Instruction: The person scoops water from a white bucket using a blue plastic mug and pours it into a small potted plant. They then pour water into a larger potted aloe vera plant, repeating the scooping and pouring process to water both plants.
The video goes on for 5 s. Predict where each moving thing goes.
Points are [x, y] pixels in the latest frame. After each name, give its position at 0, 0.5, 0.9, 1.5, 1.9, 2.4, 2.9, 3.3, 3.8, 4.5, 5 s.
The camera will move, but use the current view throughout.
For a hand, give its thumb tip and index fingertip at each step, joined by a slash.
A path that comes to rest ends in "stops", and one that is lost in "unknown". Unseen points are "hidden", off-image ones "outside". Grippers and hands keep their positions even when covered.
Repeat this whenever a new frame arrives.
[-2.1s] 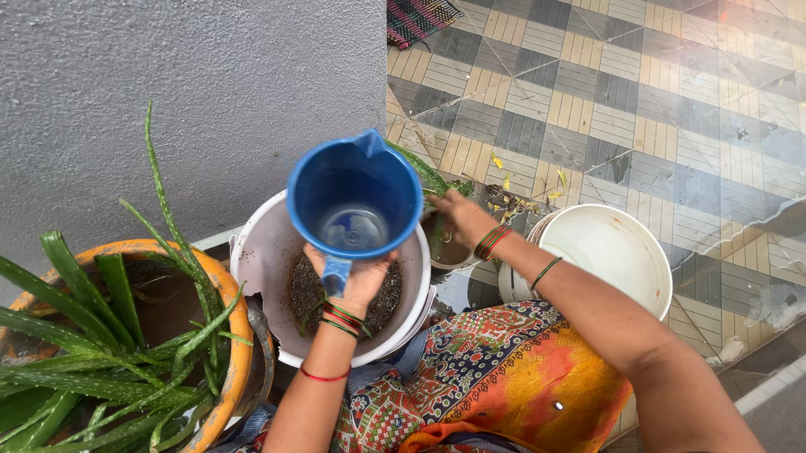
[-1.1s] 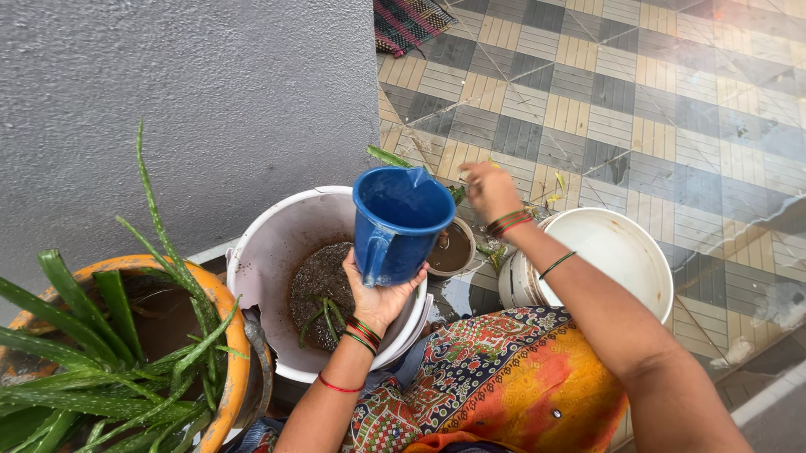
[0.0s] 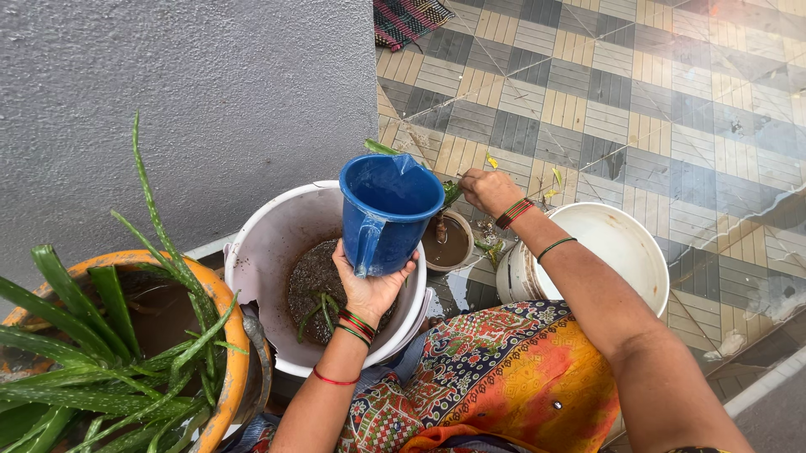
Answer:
right hand: [466, 193]/[464, 187] [487, 168]/[488, 164] [502, 170]/[493, 162] [469, 184]/[456, 179] [466, 181]/[459, 176] [484, 165]/[485, 162] [474, 174]/[472, 172] [460, 180]/[458, 177] [460, 179]/[457, 176] [462, 177]/[463, 174] [516, 168]/[511, 158]

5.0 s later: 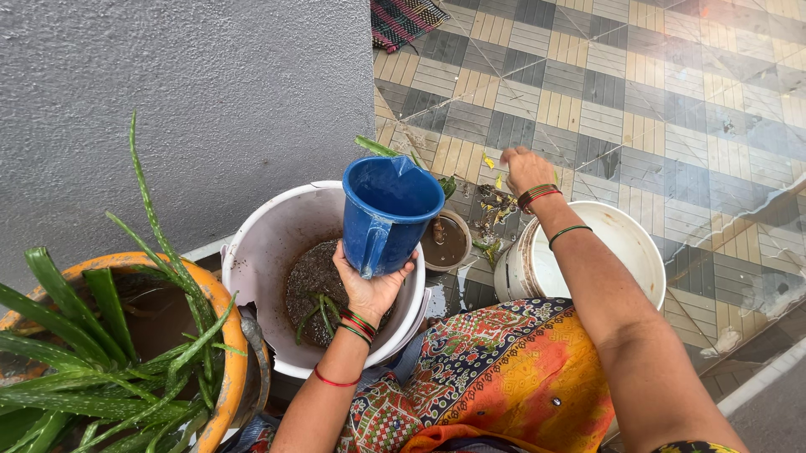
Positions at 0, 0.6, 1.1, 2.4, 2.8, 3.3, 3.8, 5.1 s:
blue plastic mug: [389, 214] [389, 215] [390, 216] [387, 218] [388, 218] [391, 216] [390, 215] [405, 222]
left hand: [338, 240]/[387, 226] [337, 242]/[385, 226] [337, 243]/[386, 228] [337, 242]/[388, 227] [337, 241]/[386, 228] [340, 239]/[390, 226] [339, 239]/[387, 224] [352, 246]/[408, 235]
right hand: [513, 166]/[507, 157] [451, 186]/[449, 183] [454, 187]/[452, 182] [455, 192]/[456, 189] [457, 195]/[459, 192] [459, 187]/[459, 193] [464, 173]/[462, 178] [449, 181]/[448, 181]

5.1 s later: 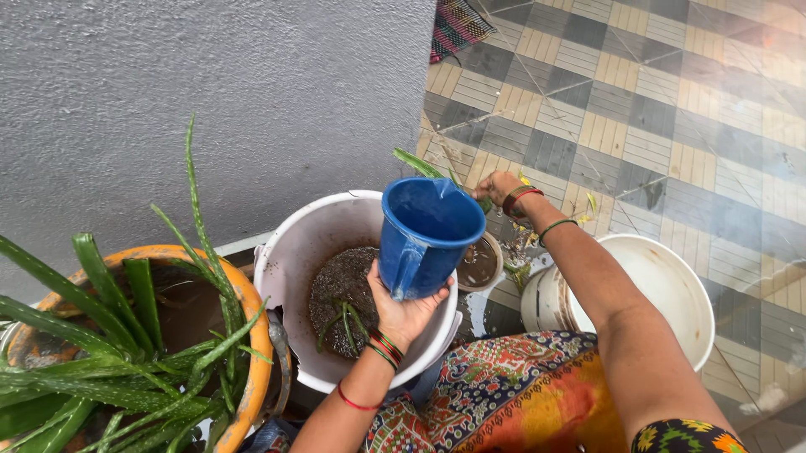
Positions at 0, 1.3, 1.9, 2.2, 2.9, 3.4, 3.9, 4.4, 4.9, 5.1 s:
right hand: [476, 195]/[475, 194] [486, 197]/[487, 196] [474, 201]/[474, 196] [476, 201]/[477, 197] [480, 204]/[480, 202] [483, 199]/[479, 200] [489, 184]/[490, 186] [516, 184]/[514, 180] [489, 193]/[485, 193] [492, 196]/[488, 196]

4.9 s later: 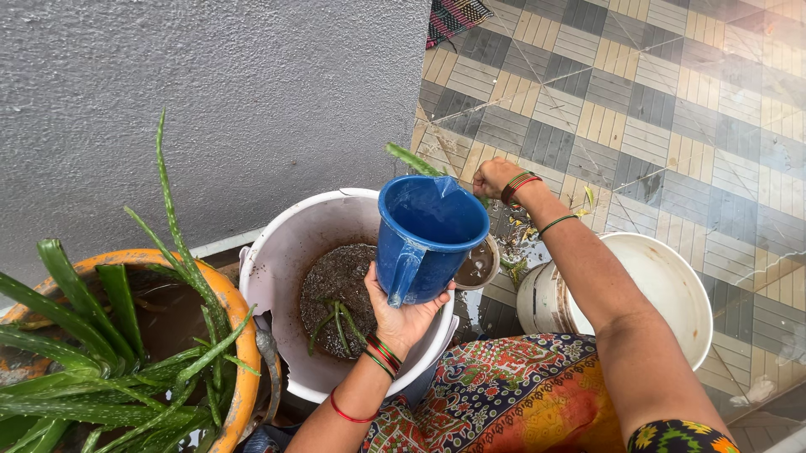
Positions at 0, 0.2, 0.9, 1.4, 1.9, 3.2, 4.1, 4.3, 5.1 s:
right hand: [482, 191]/[478, 191] [484, 194]/[481, 194] [475, 195]/[472, 195] [478, 187]/[478, 190] [483, 200]/[482, 201] [509, 185]/[509, 189] [481, 196]/[478, 193] [485, 196]/[482, 194] [479, 192]/[481, 200]

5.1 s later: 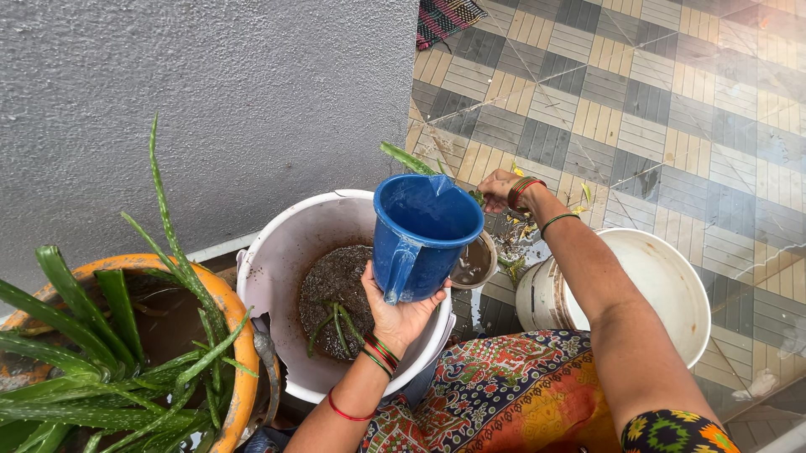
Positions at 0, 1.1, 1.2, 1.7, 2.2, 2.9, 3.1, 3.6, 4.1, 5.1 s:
right hand: [478, 188]/[481, 196] [518, 200]/[521, 194] [521, 202]/[515, 192] [458, 236]/[458, 233] [451, 224]/[459, 224] [467, 224]/[468, 224] [463, 226]/[463, 223] [455, 224]/[462, 224] [452, 225]/[462, 228] [473, 215]/[470, 215]

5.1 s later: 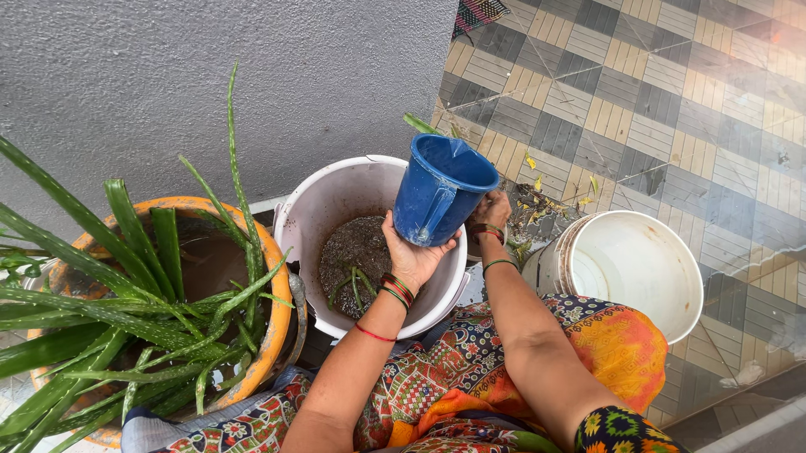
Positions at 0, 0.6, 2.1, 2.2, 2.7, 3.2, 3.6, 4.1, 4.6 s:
right hand: [490, 187]/[487, 187] [492, 191]/[490, 192] [467, 200]/[463, 207] [467, 200]/[463, 209] [471, 199]/[467, 201] [460, 200]/[458, 205] [467, 198]/[465, 204] [472, 196]/[467, 198] [473, 197]/[469, 198]

